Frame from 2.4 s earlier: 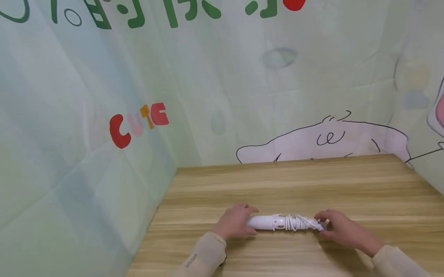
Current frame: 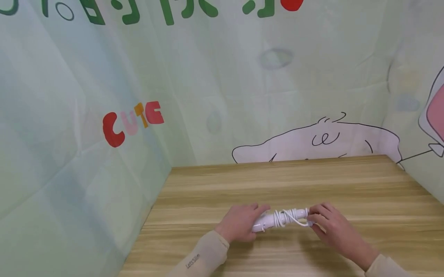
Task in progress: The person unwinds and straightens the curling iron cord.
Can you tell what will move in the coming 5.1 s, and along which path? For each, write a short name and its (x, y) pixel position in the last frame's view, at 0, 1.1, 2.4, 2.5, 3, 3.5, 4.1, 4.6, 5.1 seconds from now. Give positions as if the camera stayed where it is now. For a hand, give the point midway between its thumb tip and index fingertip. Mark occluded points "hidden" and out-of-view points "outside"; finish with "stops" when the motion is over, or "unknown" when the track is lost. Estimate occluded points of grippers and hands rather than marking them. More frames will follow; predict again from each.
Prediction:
white curling iron with cord: (271, 221) (270, 216) (270, 207) (271, 207) (271, 223) (277, 232) (270, 208) (272, 208) (265, 216)
left hand: (254, 219) (249, 216) (252, 208) (253, 209) (254, 214) (256, 223) (248, 208) (252, 205) (248, 211)
right hand: (298, 221) (291, 224) (280, 217) (276, 215) (284, 217) (290, 204) (282, 227) (264, 224) (280, 228)

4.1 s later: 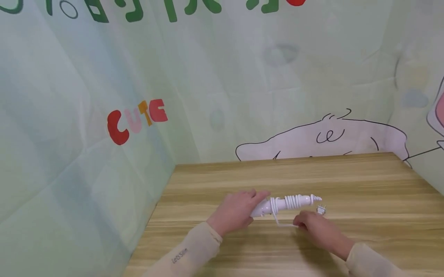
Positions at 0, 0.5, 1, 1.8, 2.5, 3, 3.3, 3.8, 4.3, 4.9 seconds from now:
white curling iron with cord: (274, 205) (276, 205) (269, 214) (275, 216) (267, 204) (264, 207) (263, 217) (267, 226) (263, 212) (262, 215)
left hand: (252, 205) (256, 203) (252, 209) (254, 214) (247, 205) (246, 206) (245, 213) (247, 223) (243, 212) (245, 214)
right hand: (286, 225) (268, 221) (284, 226) (288, 213) (259, 230) (261, 230) (274, 218) (294, 200) (282, 226) (262, 232)

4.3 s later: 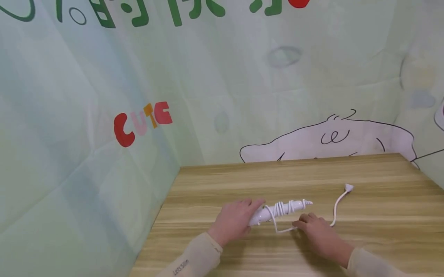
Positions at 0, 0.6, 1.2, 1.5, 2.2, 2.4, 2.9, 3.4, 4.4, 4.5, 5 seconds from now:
white curling iron with cord: (268, 213) (267, 216) (274, 229) (266, 210) (273, 205) (274, 205) (259, 208) (274, 237) (274, 212) (275, 212) (269, 210)
left hand: (248, 213) (250, 215) (254, 223) (248, 209) (254, 204) (256, 204) (243, 206) (254, 225) (254, 212) stops
right hand: (288, 228) (268, 234) (297, 208) (296, 226) (263, 228) (259, 229) (282, 233) (305, 194) (274, 231) (269, 232) (274, 239)

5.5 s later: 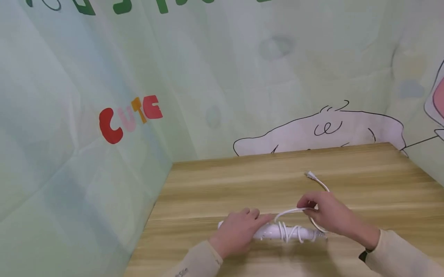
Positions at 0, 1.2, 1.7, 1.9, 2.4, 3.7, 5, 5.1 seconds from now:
white curling iron with cord: (271, 232) (270, 203) (256, 211) (260, 221) (266, 215) (250, 209) (259, 203) (254, 204)
left hand: (254, 223) (250, 203) (238, 209) (241, 216) (247, 213) (232, 210) (242, 203) (239, 205)
right hand: (291, 210) (257, 228) (280, 219) (289, 203) unknown

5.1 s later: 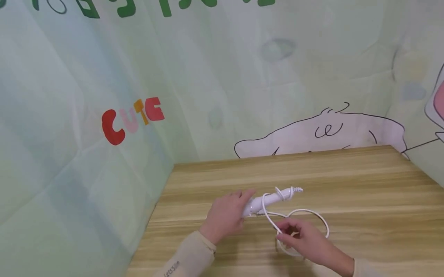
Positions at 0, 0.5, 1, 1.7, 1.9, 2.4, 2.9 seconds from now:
white curling iron with cord: (255, 205) (262, 228) (265, 211) (256, 221) (259, 230) (243, 193) (249, 202)
left hand: (240, 206) (244, 223) (248, 208) (238, 218) (242, 222) (230, 197) (232, 203)
right hand: (265, 231) (290, 206) (277, 234) (289, 204) (298, 192) (299, 222) (303, 229)

